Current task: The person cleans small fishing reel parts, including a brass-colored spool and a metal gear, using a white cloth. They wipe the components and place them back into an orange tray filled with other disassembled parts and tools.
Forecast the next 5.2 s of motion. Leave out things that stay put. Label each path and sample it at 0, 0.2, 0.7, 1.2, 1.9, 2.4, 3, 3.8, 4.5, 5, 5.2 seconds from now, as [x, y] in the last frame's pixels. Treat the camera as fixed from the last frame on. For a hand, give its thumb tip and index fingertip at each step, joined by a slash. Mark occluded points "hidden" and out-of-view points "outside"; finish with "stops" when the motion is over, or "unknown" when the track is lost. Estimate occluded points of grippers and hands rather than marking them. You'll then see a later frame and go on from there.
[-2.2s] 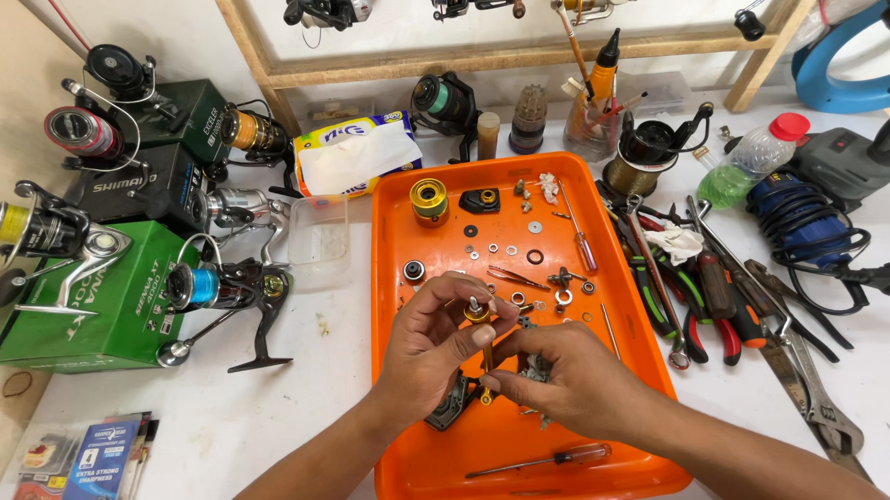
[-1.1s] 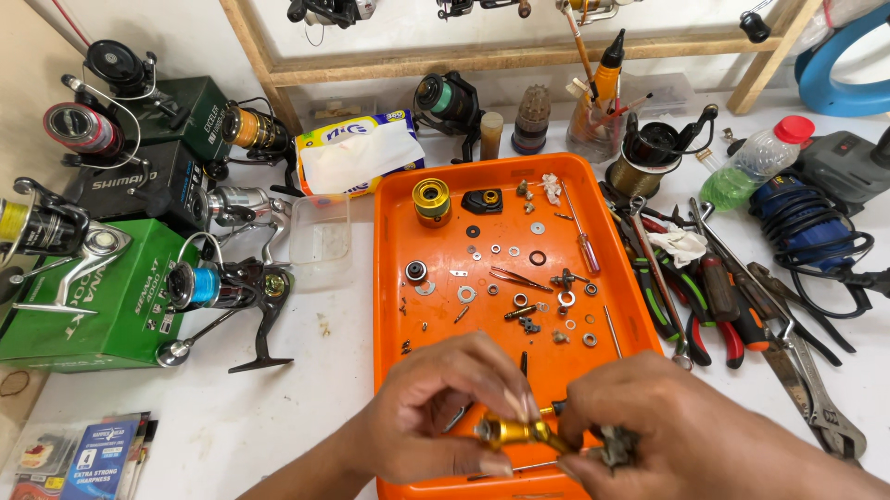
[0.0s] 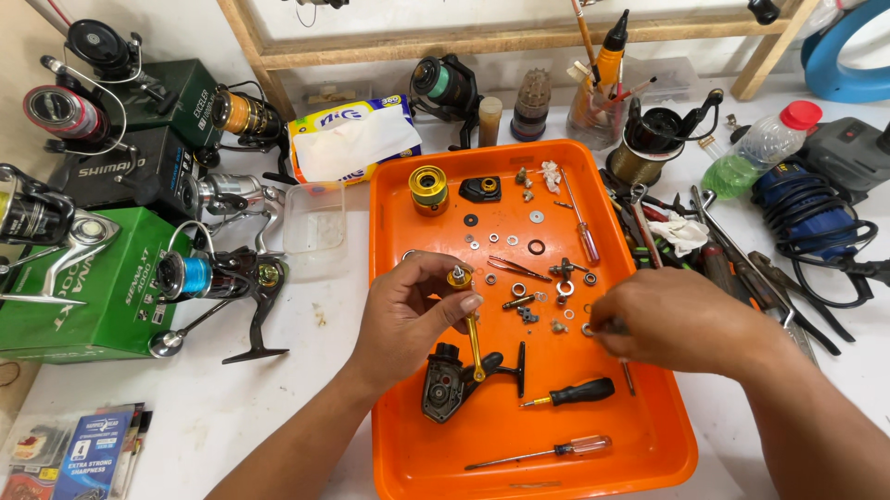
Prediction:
gold reel handle with black knob: [471, 322] [473, 326] [481, 342] [487, 348] [496, 352] [506, 366] [507, 376] [488, 348] stops
small screwdriver with black handle: [576, 393] [576, 393] [563, 398] [557, 340] [532, 348] [532, 357] [539, 367] [544, 371] [566, 381] [555, 410] [550, 423]
left hand: [473, 300]/[464, 279] [475, 302]/[464, 282] [482, 317]/[474, 295] [495, 322]/[477, 302] [510, 325]/[485, 315] [522, 344]/[501, 327] [523, 351]/[504, 332] [486, 318]/[477, 301] [478, 327]/[472, 307] [491, 321]/[475, 301] [493, 316]/[472, 299]
right hand: [608, 337]/[609, 339] [583, 359]/[592, 353] [576, 406]/[580, 389] [562, 351]/[555, 330] [548, 363]/[529, 338] [510, 359]/[549, 359] [516, 366]/[550, 370] [507, 398]/[569, 367] [572, 381]/[563, 373] [572, 419]/[568, 408] [551, 434]/[554, 409]

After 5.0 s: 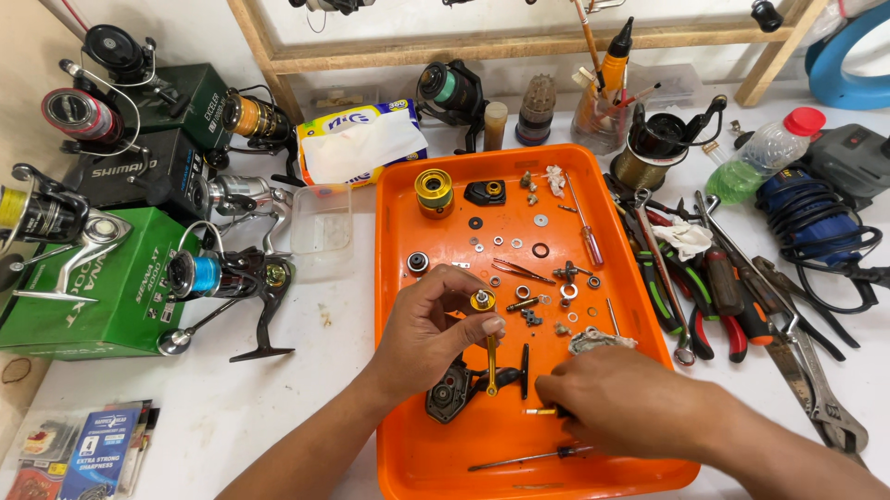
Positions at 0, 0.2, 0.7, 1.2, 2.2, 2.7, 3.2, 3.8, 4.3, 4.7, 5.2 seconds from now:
gold reel handle with black knob: [491, 343] [491, 342] [488, 335] [495, 340] [522, 318] [512, 323] [487, 321] [497, 366] [499, 366] [498, 347] [497, 357]
crumpled stained white cloth: [598, 342] [598, 342] [595, 353] [582, 345] [558, 377] [539, 373] [558, 374] [530, 356] [525, 354] [537, 311] [519, 346]
small screwdriver with black handle: [559, 411] [554, 424] [573, 434] stops
left hand: [496, 321]/[480, 302] [498, 317]/[478, 300] [492, 307]/[477, 291] [495, 315]/[483, 297] [513, 338]/[506, 317] [490, 318]/[517, 313] [484, 326]/[476, 328] [515, 373]/[488, 359] [515, 368]/[487, 361] [495, 361]/[483, 353] [515, 369]/[480, 355]
right hand: [575, 421]/[572, 410] [554, 436]/[558, 411] [602, 341]/[603, 336] [593, 361]/[597, 352] [524, 332]/[533, 343] [515, 345]/[534, 357] [558, 359]/[560, 353] [521, 337]/[538, 363] [523, 330]/[547, 360] [533, 302]/[519, 309] [525, 354]/[497, 339]

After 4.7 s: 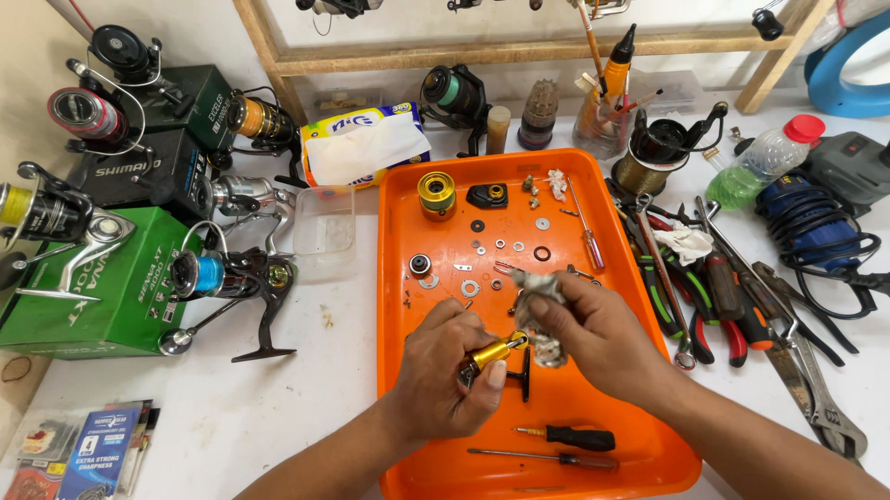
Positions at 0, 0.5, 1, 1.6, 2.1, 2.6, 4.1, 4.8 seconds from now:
gold reel handle with black knob: [501, 349] [499, 359] [473, 335] [494, 292] [492, 293] [482, 287] [460, 285] [467, 290]
crumpled stained white cloth: [540, 314] [523, 349] [520, 337] [581, 377] [581, 385] [581, 398] stops
left hand: [498, 363]/[485, 355] [517, 371]/[482, 357] [492, 325]/[479, 331] [471, 287]/[504, 280] [464, 290]/[479, 283] [486, 296]/[468, 253] [458, 273]/[453, 256] [466, 282]/[461, 256]
right hand: [535, 305]/[520, 312] [527, 356]/[499, 341] [538, 336]/[530, 330] [589, 394]/[583, 364] [493, 386]/[514, 341] [532, 323]/[514, 305] [560, 359]/[524, 320] [522, 332]/[503, 316]

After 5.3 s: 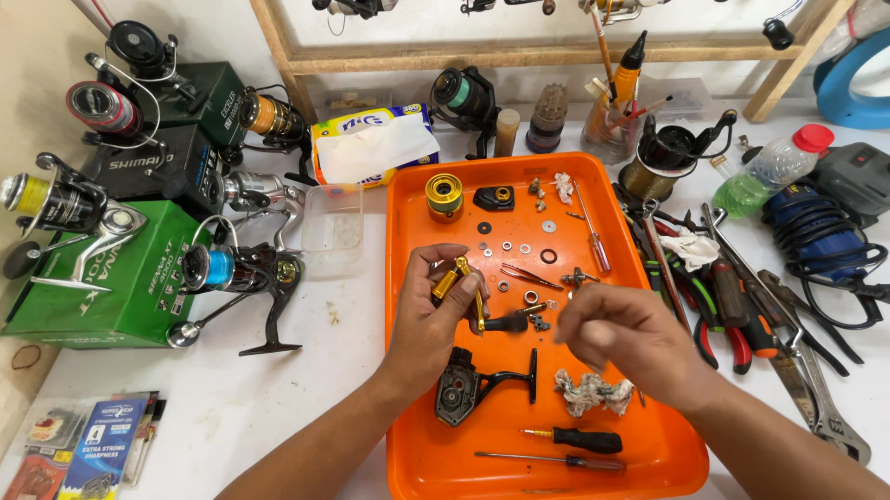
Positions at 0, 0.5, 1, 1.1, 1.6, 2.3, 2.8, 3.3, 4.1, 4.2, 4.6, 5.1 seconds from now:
gold reel handle with black knob: [473, 287] [501, 307] [527, 292] [528, 294] [524, 293] [527, 285] [482, 292] [390, 204] [399, 207] [400, 207] [433, 224] [437, 224]
crumpled stained white cloth: [594, 393] [594, 393] [594, 393] [594, 393] [594, 393] [594, 393] [594, 393] [594, 393] [594, 393] [594, 393] [594, 393] [577, 400]
left hand: [471, 277]/[464, 254] [502, 312]/[492, 276] [505, 309]/[493, 277] [507, 313]/[495, 282] [508, 308]/[496, 287] [496, 289]/[492, 269] [446, 258]/[448, 251] [386, 173]/[368, 166] [433, 237]/[444, 242] [429, 241]/[445, 245] [439, 239]/[449, 240] [499, 432]/[480, 363]
right hand: [588, 330]/[563, 341] [514, 365]/[519, 343] [545, 327]/[535, 325] [540, 324]/[538, 332] [541, 319]/[548, 343] [536, 307]/[547, 335] [515, 360]/[492, 293] [534, 315]/[516, 286] [545, 319]/[528, 299] [549, 324]/[534, 298] [578, 375]/[563, 340] [603, 402]/[575, 392]

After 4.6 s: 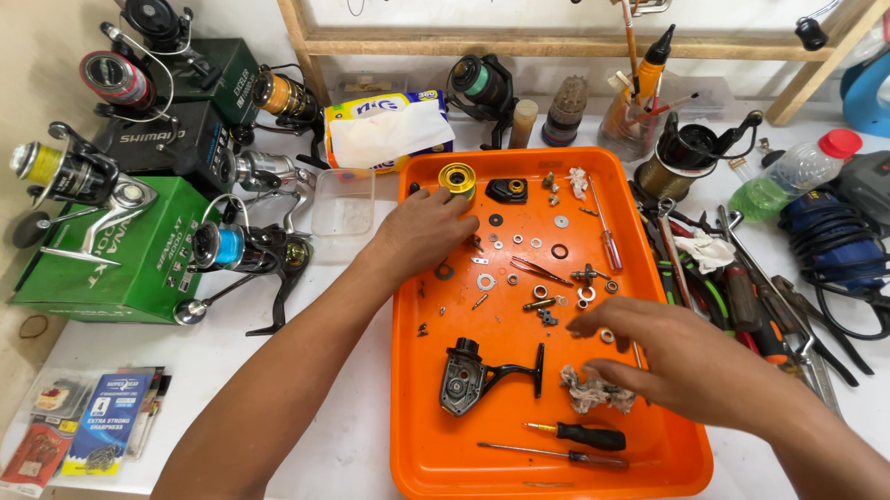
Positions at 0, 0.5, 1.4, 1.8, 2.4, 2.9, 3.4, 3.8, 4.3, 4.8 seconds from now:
crumpled stained white cloth: [595, 390] [584, 395] [595, 408] [597, 383] [611, 364] [588, 329] [541, 260] [521, 236] [465, 272] [458, 284]
dark open reel body housing: [463, 379] [474, 386] [465, 405] [462, 415] stops
flat toothed metal washer: [485, 281] [485, 281] [485, 281] [485, 281] [485, 281] [501, 279] [492, 315] [487, 327] stops
left hand: [450, 228]/[460, 230] [503, 424]/[486, 355] [501, 378]/[478, 363] [472, 301]/[470, 301] [461, 276]/[466, 278] [495, 279]/[488, 280] [485, 316]/[486, 301] [460, 291]/[465, 284] [438, 301]/[441, 288] [439, 312]/[436, 307]
right hand: [587, 371]/[573, 336] [608, 399]/[580, 389] [613, 416]/[587, 404] [602, 387]/[598, 380] [618, 371]/[605, 352] [591, 338]/[619, 336] [552, 264]/[549, 256] [533, 242]/[520, 224] [481, 270]/[469, 257] [471, 292]/[472, 289]

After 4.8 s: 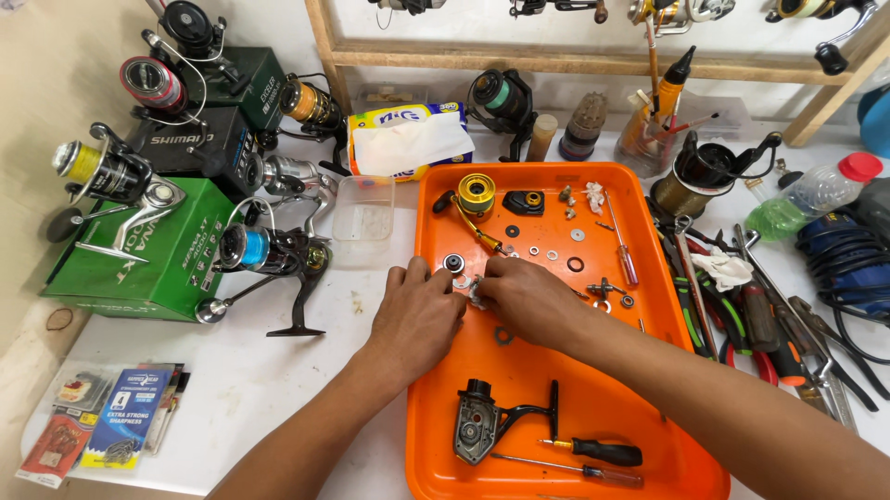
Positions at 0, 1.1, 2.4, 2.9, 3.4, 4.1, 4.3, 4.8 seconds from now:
crumpled stained white cloth: [476, 293] [470, 315] [493, 280] [463, 278] [498, 279] [456, 320] [443, 321] [451, 311]
left hand: [456, 320]/[453, 315] [460, 324]/[456, 321] [467, 312]/[462, 316] [461, 318]/[454, 316] [466, 299]/[460, 300] [446, 256]/[457, 234] [423, 258]/[449, 223] [419, 260]/[445, 211]
right hand: [488, 302]/[488, 298] [481, 321]/[484, 315] [504, 282]/[502, 280] [476, 277]/[477, 275] [511, 291]/[513, 286] [463, 325]/[467, 318] [453, 324]/[453, 317] [463, 314]/[465, 309]

